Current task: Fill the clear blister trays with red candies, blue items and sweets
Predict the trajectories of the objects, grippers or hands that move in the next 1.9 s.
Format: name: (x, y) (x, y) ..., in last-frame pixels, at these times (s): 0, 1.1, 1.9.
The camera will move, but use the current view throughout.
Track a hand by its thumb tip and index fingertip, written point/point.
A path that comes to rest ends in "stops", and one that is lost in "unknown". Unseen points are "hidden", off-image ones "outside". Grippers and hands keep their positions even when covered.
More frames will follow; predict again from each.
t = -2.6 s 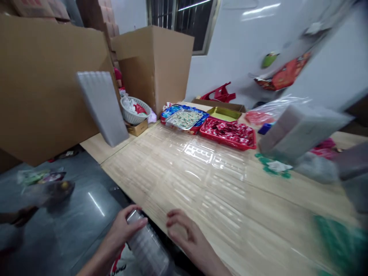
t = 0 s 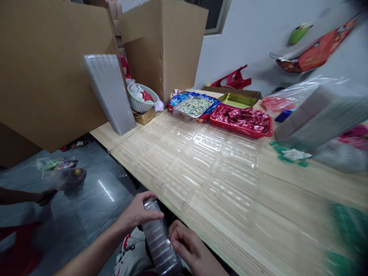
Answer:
stack of clear blister trays: (160, 242) (164, 240) (160, 228)
left hand: (163, 215)/(160, 200) (166, 216)/(161, 197) (161, 211)/(160, 192)
right hand: (171, 238)/(175, 250) (178, 240)/(181, 249) (210, 237)/(209, 247)

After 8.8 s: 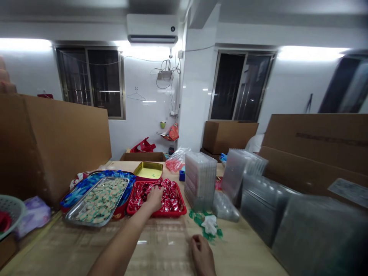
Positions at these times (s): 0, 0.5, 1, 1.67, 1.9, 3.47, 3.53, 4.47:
bunch of red candy packets: hidden (164, 191) (159, 189) (142, 188) (135, 237) outside outside outside
left hand: (159, 204)/(164, 190) (172, 201)/(170, 187) (161, 190)/(165, 189) (142, 190)/(139, 185) (130, 239)/(125, 234) outside outside outside

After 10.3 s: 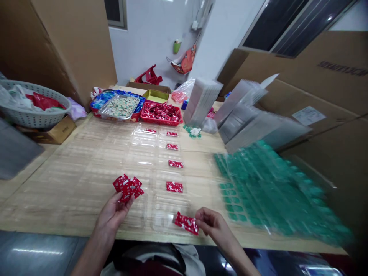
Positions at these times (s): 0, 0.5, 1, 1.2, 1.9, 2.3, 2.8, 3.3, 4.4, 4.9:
bunch of red candy packets: (127, 186) (128, 194) (100, 199) (94, 197) (113, 190) (109, 189) (125, 188) hidden (134, 163) (125, 155)
red candy packet: (187, 223) (174, 224) (174, 224) (174, 224) (174, 224) (174, 224) hidden hidden hidden hidden
red candy packet: hidden hidden hidden hidden hidden hidden hidden hidden (138, 153) (146, 139)
right hand: (193, 220)/(197, 223) (139, 194)/(134, 186) (132, 210)/(133, 218) (135, 222)/(135, 230) (137, 181)/(136, 179) (142, 179)/(144, 178) (134, 182)/(135, 182) (152, 155)/(154, 157) (143, 153)/(142, 153) (152, 137)/(155, 137)

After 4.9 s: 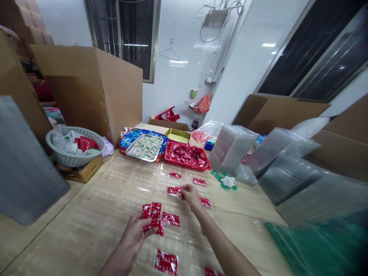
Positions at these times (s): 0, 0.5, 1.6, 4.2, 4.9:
bunch of red candy packets: (152, 217) (142, 211) (141, 236) hidden hidden
red candy packet: hidden (154, 203) (150, 170) stops
red candy packet: hidden hidden (144, 214) (146, 184) (146, 184)
bunch of red candy packets: hidden hidden hidden (180, 149) (130, 203)
left hand: (156, 219)/(153, 214) (145, 210)/(144, 205) (141, 214)/(142, 219) (150, 198)/(148, 202) (130, 188)/(134, 187)
right hand: (181, 188)/(184, 188) (156, 195)/(152, 192) (143, 207)/(143, 208) (179, 149)/(181, 148) (134, 206)/(135, 200)

